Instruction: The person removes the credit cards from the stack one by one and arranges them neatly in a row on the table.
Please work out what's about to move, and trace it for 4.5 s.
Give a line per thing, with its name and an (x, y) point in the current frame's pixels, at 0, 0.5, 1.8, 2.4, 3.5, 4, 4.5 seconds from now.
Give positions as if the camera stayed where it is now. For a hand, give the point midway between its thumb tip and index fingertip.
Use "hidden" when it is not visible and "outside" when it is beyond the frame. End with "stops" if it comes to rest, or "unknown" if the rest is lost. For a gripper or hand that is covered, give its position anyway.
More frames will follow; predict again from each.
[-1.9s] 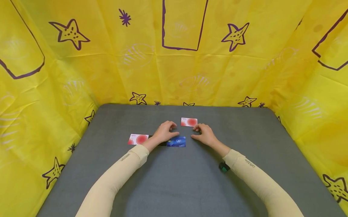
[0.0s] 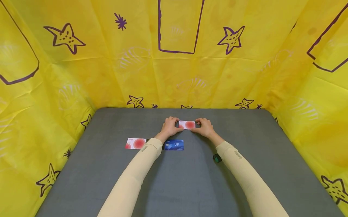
white and red card: (187, 125) (187, 125) (187, 124) (186, 124) (187, 131) (188, 135) (188, 138)
left hand: (179, 125) (180, 125) (180, 124) (179, 125) (179, 131) (179, 135) (180, 138)
right hand: (192, 126) (192, 126) (191, 125) (191, 126) (192, 132) (193, 136) (194, 139)

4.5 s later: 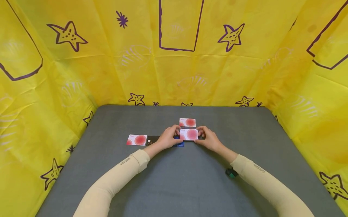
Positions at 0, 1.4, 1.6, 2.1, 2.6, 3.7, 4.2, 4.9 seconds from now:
white and red card: (189, 134) (194, 141) stops
left hand: (180, 135) (184, 142) (185, 143) (185, 143) (185, 143) (185, 143) (184, 142) (181, 134)
right hand: (194, 136) (199, 143) (199, 143) (199, 144) (199, 144) (199, 144) (199, 142) (196, 135)

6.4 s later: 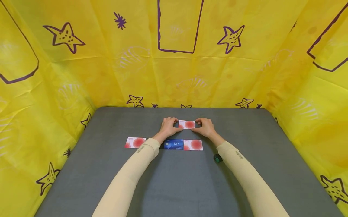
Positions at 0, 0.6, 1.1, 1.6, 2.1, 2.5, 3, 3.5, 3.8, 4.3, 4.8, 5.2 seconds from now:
white and red card: (187, 124) (187, 125) (187, 125) (187, 124) (187, 123) (186, 124) (186, 124) (187, 125) (186, 127) (185, 129) (186, 133) (186, 136)
left hand: (178, 125) (179, 125) (179, 124) (179, 124) (179, 124) (179, 123) (178, 124) (178, 126) (178, 128) (177, 130) (177, 135) (177, 138)
right hand: (193, 126) (192, 126) (191, 126) (192, 125) (191, 125) (191, 124) (191, 125) (191, 127) (191, 128) (191, 131) (191, 135) (191, 138)

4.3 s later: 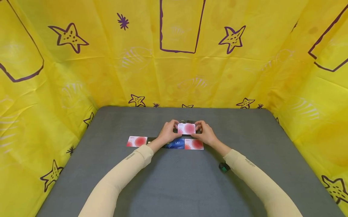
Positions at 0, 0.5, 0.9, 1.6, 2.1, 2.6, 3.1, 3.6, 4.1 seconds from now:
white and red card: (186, 128) (187, 133) (187, 135) (189, 142) (193, 145) (198, 147) (204, 146) (210, 146) (215, 144)
left hand: (178, 130) (178, 134) (178, 137) (179, 143) (183, 147) (188, 148) (195, 148) (201, 146) (206, 145)
right hand: (192, 131) (192, 134) (192, 137) (194, 144) (198, 148) (203, 149) (210, 148) (216, 148) (220, 146)

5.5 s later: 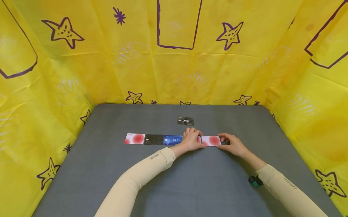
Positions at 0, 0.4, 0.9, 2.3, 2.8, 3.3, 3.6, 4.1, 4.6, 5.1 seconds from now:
left hand: (203, 142) (202, 142) (202, 142) (194, 139) (186, 136) (180, 130) (179, 126) (177, 121) stops
right hand: (217, 142) (217, 143) (216, 143) (204, 139) (195, 136) (191, 130) (190, 126) (190, 122) stops

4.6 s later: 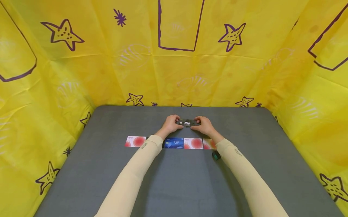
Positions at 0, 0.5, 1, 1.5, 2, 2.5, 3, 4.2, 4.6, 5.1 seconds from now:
black VIP card: (187, 123) (187, 123) (187, 123) (186, 122) (187, 123) (186, 125) (186, 129) (190, 143) (191, 145) (197, 147)
left hand: (180, 123) (180, 123) (180, 123) (180, 122) (179, 123) (178, 125) (178, 130) (180, 144) (181, 147) (187, 148)
right hand: (192, 124) (191, 124) (192, 124) (191, 123) (191, 124) (191, 126) (192, 131) (196, 145) (197, 147) (203, 148)

